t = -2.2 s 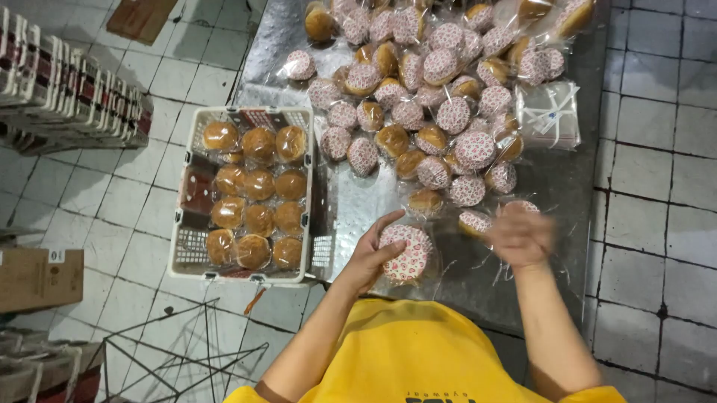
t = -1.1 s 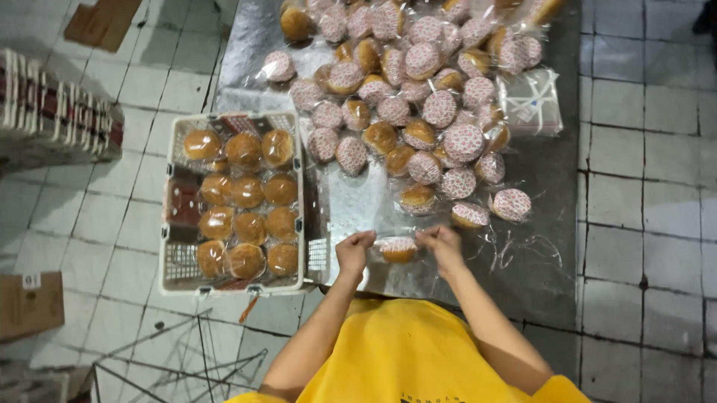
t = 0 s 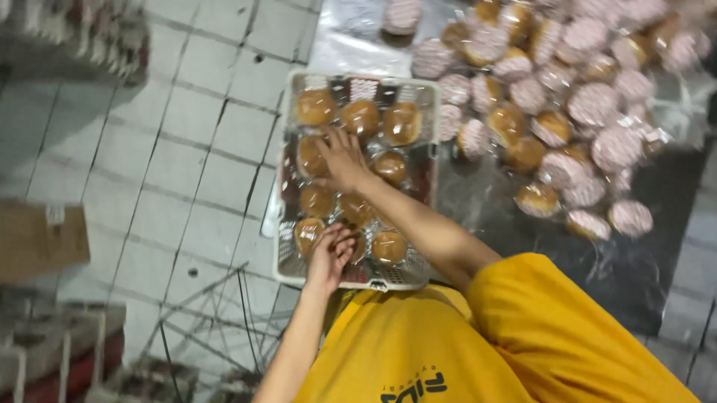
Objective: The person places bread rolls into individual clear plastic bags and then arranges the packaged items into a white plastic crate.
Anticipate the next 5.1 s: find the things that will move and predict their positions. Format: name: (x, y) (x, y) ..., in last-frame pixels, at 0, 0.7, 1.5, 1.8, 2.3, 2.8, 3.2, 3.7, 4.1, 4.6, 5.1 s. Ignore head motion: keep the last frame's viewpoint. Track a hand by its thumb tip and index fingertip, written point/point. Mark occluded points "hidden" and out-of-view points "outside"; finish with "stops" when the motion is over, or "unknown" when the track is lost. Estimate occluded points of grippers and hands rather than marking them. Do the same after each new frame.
bagged bread roll in floral paper liner: (474, 138) (494, 205) (621, 300) (617, 287) (599, 233) (548, 263) (491, 247) (429, 187) (356, 164) (365, 162) (365, 162)
bagged bread roll in floral paper liner: (448, 121) (448, 121) (448, 121) (448, 121) (448, 121) (448, 121) (448, 121) (448, 121) (448, 121) (448, 125) (500, 249)
left hand: (338, 232)/(342, 225) (529, 256)/(485, 194) (682, 322)/(672, 245) (658, 299)/(648, 248) (678, 274)/(614, 211) (563, 213)/(562, 212) (481, 246)/(476, 246) (421, 217)/(415, 200) (337, 193)/(343, 158) (362, 202)/(362, 160) (484, 207)/(491, 184)
right hand: (322, 179)/(317, 140) (513, 205)/(517, 185) (663, 244)/(667, 244) outside (581, 259)/(597, 224) (615, 231)/(615, 230) (508, 245)/(512, 250) (427, 215)/(436, 174) (371, 182)/(360, 146) (441, 127)/(461, 127) (514, 254)/(516, 229)

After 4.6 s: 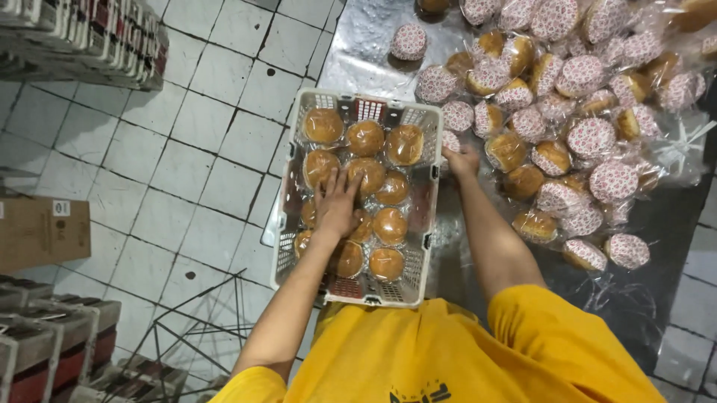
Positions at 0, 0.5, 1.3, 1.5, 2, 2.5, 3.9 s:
bagged bread roll in floral paper liner: (448, 146) (490, 270) (579, 327) (582, 352) (573, 324) (577, 318) (523, 276)
left hand: (359, 216)/(362, 175) (476, 228)/(484, 206) (603, 304)/(612, 277) (618, 357)/(625, 299) (589, 343)/(607, 293) (591, 334)/(622, 269) (533, 271)/(530, 232)
right hand: (441, 148)/(460, 149) (503, 276)/(506, 251) (631, 287)/(640, 284) (624, 286)/(629, 282) (628, 295)/(636, 288) (617, 271)/(623, 274) (606, 310)/(601, 304)

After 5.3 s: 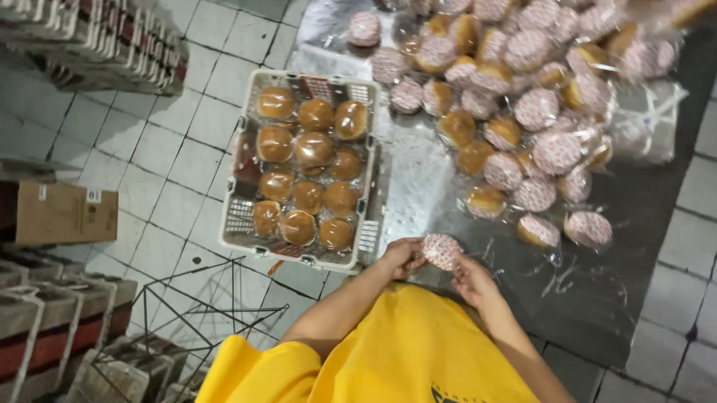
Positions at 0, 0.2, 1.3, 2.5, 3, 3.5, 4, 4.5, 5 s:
bagged bread roll in floral paper liner: (440, 251) (435, 221) (343, 156) stops
bagged bread roll in floral paper liner: (503, 170) (503, 170) (505, 173) (503, 236) (483, 251) (487, 246) (491, 258) (485, 251) (492, 259)
left hand: (423, 246)/(422, 239) (410, 228)/(412, 216) (348, 206)/(356, 181) (504, 259)/(505, 212) (483, 279)/(489, 237) (478, 278)/(478, 234) (484, 289)/(493, 235) (474, 277)/(480, 234) (487, 287)/(487, 242)
right hand: (454, 252)/(457, 255) (430, 247)/(457, 207) (482, 187)/(504, 175) (503, 269)/(527, 236) (482, 263)/(503, 242) (482, 279)/(503, 233) (578, 257)/(570, 237) (535, 253)/(529, 243) (508, 273)/(512, 249)

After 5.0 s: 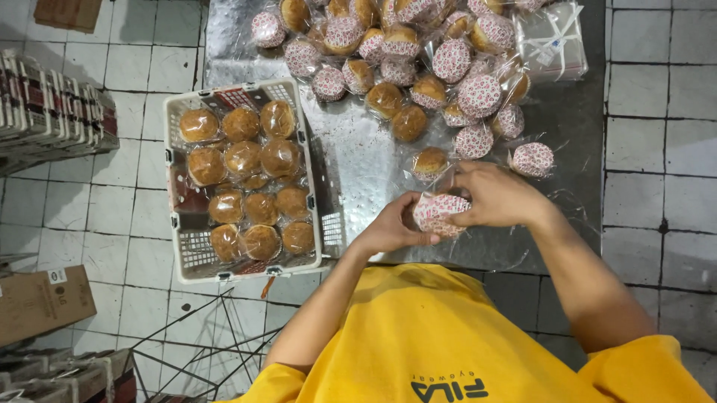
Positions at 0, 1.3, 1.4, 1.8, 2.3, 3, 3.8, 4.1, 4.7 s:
bagged bread roll in floral paper liner: (440, 213) (424, 215) (410, 208) (427, 179) (410, 200) (350, 170) (224, 207) stops
bagged bread roll in floral paper liner: (430, 163) (430, 163) (430, 163) (430, 163) (430, 163) (430, 163) (430, 163) (431, 182) (456, 203)
left hand: (438, 240)/(430, 199) (419, 205)/(420, 175) (408, 199)/(404, 173) (436, 192)/(399, 159) (381, 170)/(380, 167) (344, 195)/(344, 185) (234, 222)/(214, 198) (322, 189)/(318, 195) (449, 209)/(438, 181)
right hand: (451, 221)/(451, 197) (595, 176)/(579, 166) (492, 190)/(485, 187) (423, 189)/(432, 164) (429, 163)/(435, 163) (330, 213)/(347, 158) (330, 173)/(327, 162) (417, 193)/(436, 163) (493, 188)/(469, 183)

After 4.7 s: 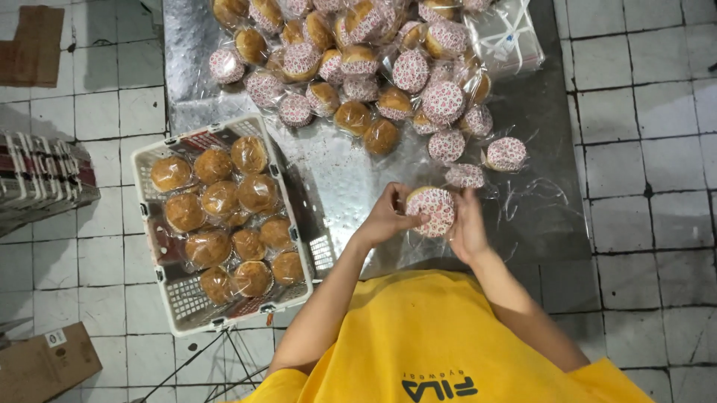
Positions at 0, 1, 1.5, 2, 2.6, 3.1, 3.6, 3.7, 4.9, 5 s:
bagged bread roll in floral paper liner: (430, 212) (419, 226) (406, 183) (400, 234) (393, 239) (305, 240) (236, 237) stops
bagged bread roll in floral paper liner: (464, 176) (464, 176) (464, 176) (464, 176) (464, 176) (464, 176) (464, 176) (464, 176) (463, 184) (457, 193)
left hand: (425, 219)/(410, 192) (420, 236)/(408, 177) (416, 211)/(375, 165) (377, 190)/(377, 192) (373, 238)/(373, 238) (350, 239)/(352, 228) (277, 280)/(270, 259) (225, 271)/(215, 237) (422, 244)/(405, 199) (444, 249)/(415, 188)
right hand: (464, 191)/(442, 187) (522, 133)/(523, 128) (396, 208)/(406, 176) (425, 180)/(428, 181) (413, 227)/(421, 230) (313, 267)/(303, 219) (249, 256)/(226, 229) (258, 254)/(236, 225) (449, 194)/(468, 177) (447, 195)/(464, 183)

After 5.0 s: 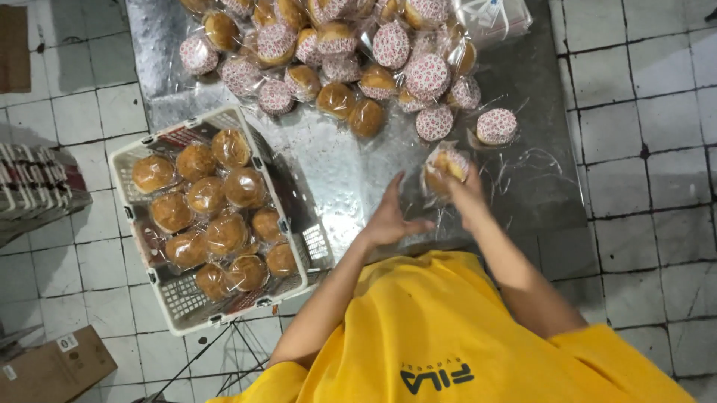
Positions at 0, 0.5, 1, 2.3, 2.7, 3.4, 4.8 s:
bagged bread roll in floral paper liner: (446, 171) (339, 196) (361, 211) (357, 213) (377, 187) (381, 230) (313, 187)
left hand: (435, 229)/(404, 170) (332, 180)/(330, 184) (349, 199)/(335, 196) (356, 205)/(352, 181) (387, 200)/(349, 164) (379, 199)/(368, 200) (355, 212)/(359, 212)
right hand: (435, 175)/(453, 161) (387, 227)/(389, 215) (627, 218)/(615, 218) (495, 193)/(503, 194) (370, 202)/(384, 169) (426, 210)/(420, 190) (415, 134)/(451, 111)

